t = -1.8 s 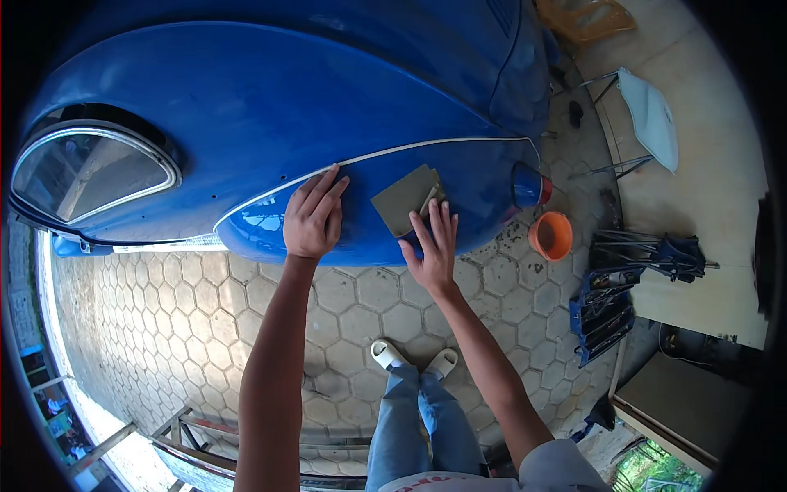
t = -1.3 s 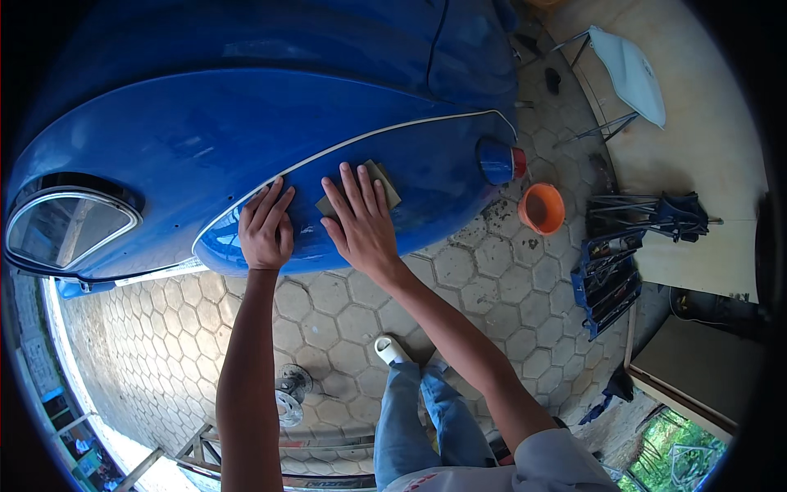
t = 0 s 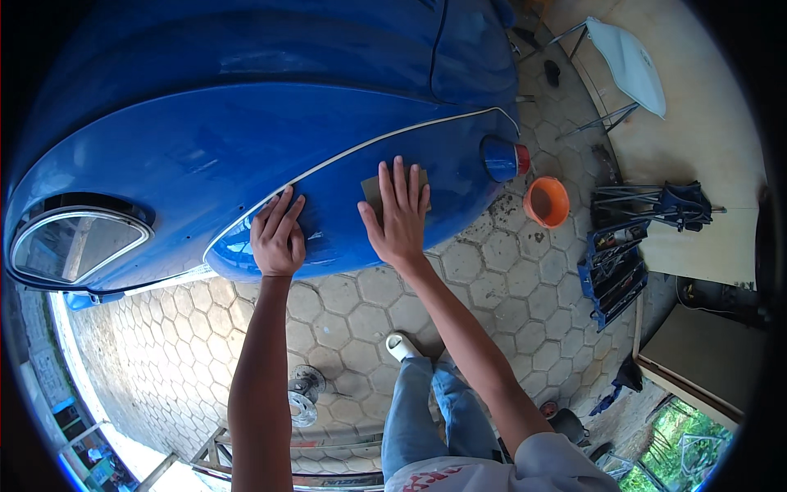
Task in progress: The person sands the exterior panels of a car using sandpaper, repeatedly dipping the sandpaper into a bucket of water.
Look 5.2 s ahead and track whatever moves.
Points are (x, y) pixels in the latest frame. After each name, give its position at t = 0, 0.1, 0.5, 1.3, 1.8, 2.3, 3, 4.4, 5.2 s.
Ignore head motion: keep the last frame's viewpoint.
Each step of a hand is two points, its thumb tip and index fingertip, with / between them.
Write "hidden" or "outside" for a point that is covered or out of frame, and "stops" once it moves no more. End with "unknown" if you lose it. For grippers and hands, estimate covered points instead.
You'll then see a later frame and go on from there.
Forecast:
folded grey-green sandpaper: (393, 193) (402, 159) (368, 218) (358, 184) (381, 212) (382, 223) (384, 239) (281, 273) (346, 234)
left hand: (289, 222)/(301, 199) (287, 223)/(300, 199) (289, 225)/(300, 200) (292, 226)/(302, 202) (290, 227)/(302, 203) (287, 225)/(299, 201) (279, 231)/(294, 216) (269, 238)/(289, 224) (277, 236)/(297, 218)
right hand: (359, 204)/(384, 164) (365, 164)/(393, 132) (338, 243)/(355, 196) (329, 194)/(353, 153) (346, 229)/(372, 189) unknown

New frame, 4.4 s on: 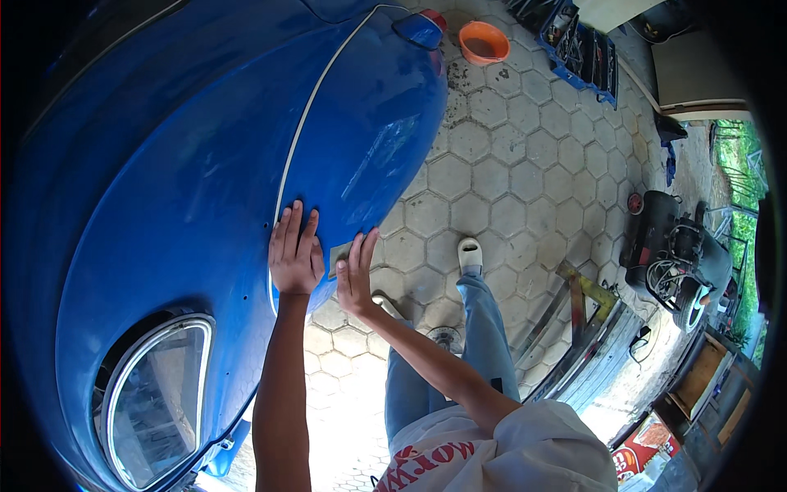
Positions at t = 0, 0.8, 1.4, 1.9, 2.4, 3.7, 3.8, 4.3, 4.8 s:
folded grey-green sandpaper: (346, 257) (366, 171) (365, 132) (394, 117) (425, 74) (426, 81) (426, 81) (426, 75) (426, 69)
left hand: (310, 239)/(315, 212) (314, 229)/(317, 200) (325, 229)/(329, 200) (325, 225)/(325, 194) unknown
right hand: (341, 260)/(361, 230) (354, 177)/(375, 143) (351, 147)/(360, 113) (377, 123)/(393, 99) (416, 70)/(426, 68) unknown

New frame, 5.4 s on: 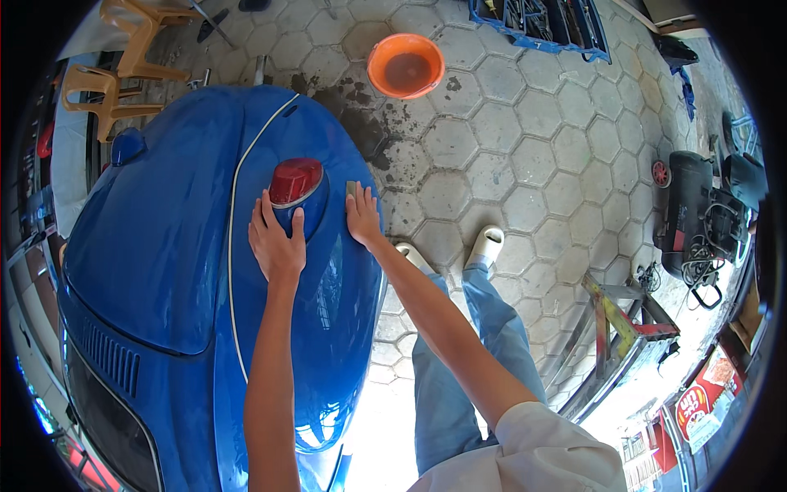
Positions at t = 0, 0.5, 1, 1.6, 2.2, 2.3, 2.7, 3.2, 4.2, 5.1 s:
folded grey-green sandpaper: (355, 194) (333, 179) (368, 217) (446, 166) (417, 100) (420, 80) (404, 99) (373, 100) (341, 188) (335, 231)
left hand: (291, 213)/(257, 196) (294, 215)/(260, 197) (289, 220)/(255, 203) (331, 211)/(322, 192) (394, 117)/(389, 112) (399, 96)/(393, 91) (399, 98)/(393, 94) (352, 88)/(352, 92) (275, 163)/(266, 163) (266, 341)/(245, 329)
right hand: (345, 200)/(355, 186) (329, 185)/(337, 169) (357, 221)/(360, 211) (439, 166)/(440, 156) (409, 98)/(411, 97) (408, 89)/(411, 80) (407, 108)/(399, 97) (380, 106)/(374, 90) (334, 194)/(336, 180) (330, 258)/(336, 228)

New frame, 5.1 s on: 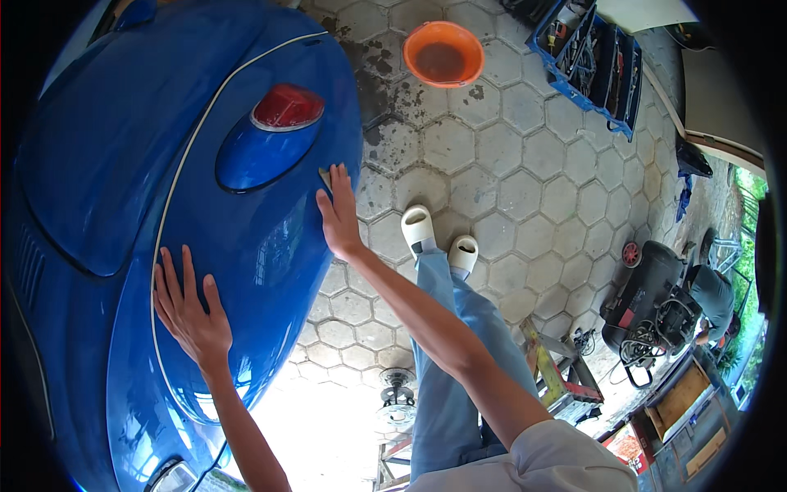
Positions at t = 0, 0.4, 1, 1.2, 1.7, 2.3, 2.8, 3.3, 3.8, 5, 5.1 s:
folded grey-green sandpaper: (330, 181) (303, 188) (294, 213) (290, 248) (211, 207) (165, 289) (156, 331) (149, 367) (134, 447) (133, 452) (135, 455)
left hand: (208, 275)/(189, 253) (214, 271)/(192, 244) (232, 327)/(214, 298) (233, 323)/(215, 294) (234, 313)/(217, 286) (238, 378)/(216, 363) (234, 379)/(211, 371) (203, 392)/(181, 388) (137, 426)/(127, 442) (144, 451)/(134, 459) (149, 457)/(142, 468)
right hand: (314, 207)/(332, 178) (282, 213)/(297, 173) (289, 230)/(280, 217) (285, 258)/(275, 251) (199, 207)/(206, 179) (167, 334)/(155, 287) (163, 372)/(144, 317) (179, 339)/(155, 308) (186, 320)/(157, 300) (117, 402)/(86, 383) (117, 403)/(86, 384)

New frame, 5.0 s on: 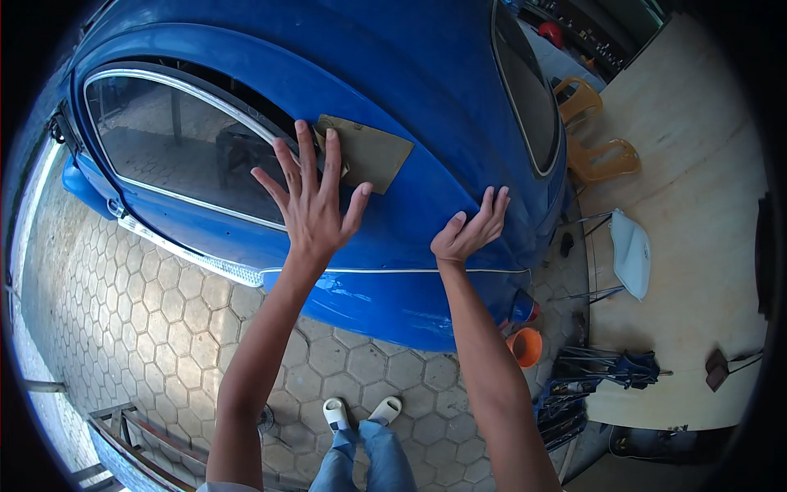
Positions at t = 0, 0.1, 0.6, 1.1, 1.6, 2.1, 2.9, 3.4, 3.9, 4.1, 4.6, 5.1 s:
folded grey-green sandpaper: (360, 154) (355, 153) (337, 102) (355, 119) (372, 135) (374, 206) (371, 205) (373, 254) (369, 252) (432, 263) (407, 244) (383, 234)
left hand: (375, 188)/(327, 130) (353, 186)/(301, 134) (414, 134)/(333, 70) unknown
right hand: (464, 211)/(491, 187) (464, 211)/(491, 187) (465, 208)/(494, 184) (460, 208)/(489, 183) (462, 204)/(489, 180) (458, 208)/(486, 185) (465, 203)/(494, 177) (466, 197)/(496, 173) (382, 283)/(369, 254) (401, 294)/(414, 259) (368, 285)/(371, 246) (352, 252)/(367, 209)

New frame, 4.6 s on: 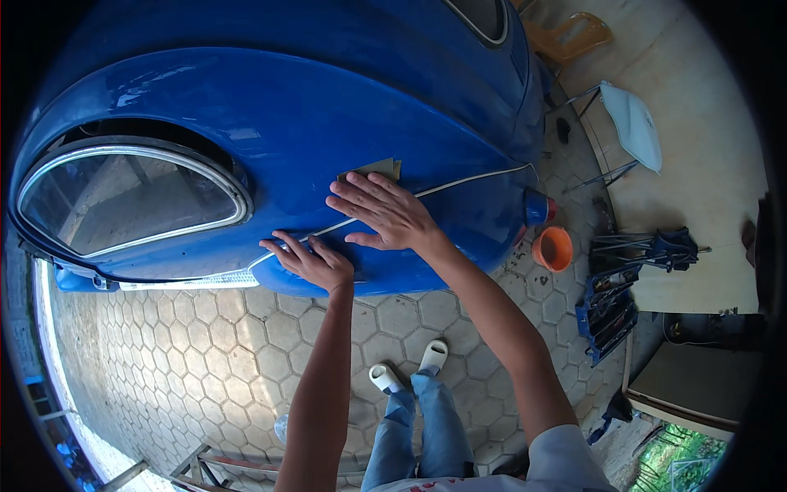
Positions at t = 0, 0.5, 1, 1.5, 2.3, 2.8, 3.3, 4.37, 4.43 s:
folded grey-green sandpaper: (370, 180) (332, 180) (263, 103) (418, 127) (453, 159) (452, 158) (453, 165) (551, 292) (549, 292)
right hand: (346, 241)/(327, 198) (309, 214)/(298, 161) (251, 202)/(233, 123) (414, 188)/(424, 126) (406, 199)/(418, 146) (422, 174)/(448, 140) (453, 178)/(469, 154) (552, 294)/(553, 293) (553, 289)/(551, 289)

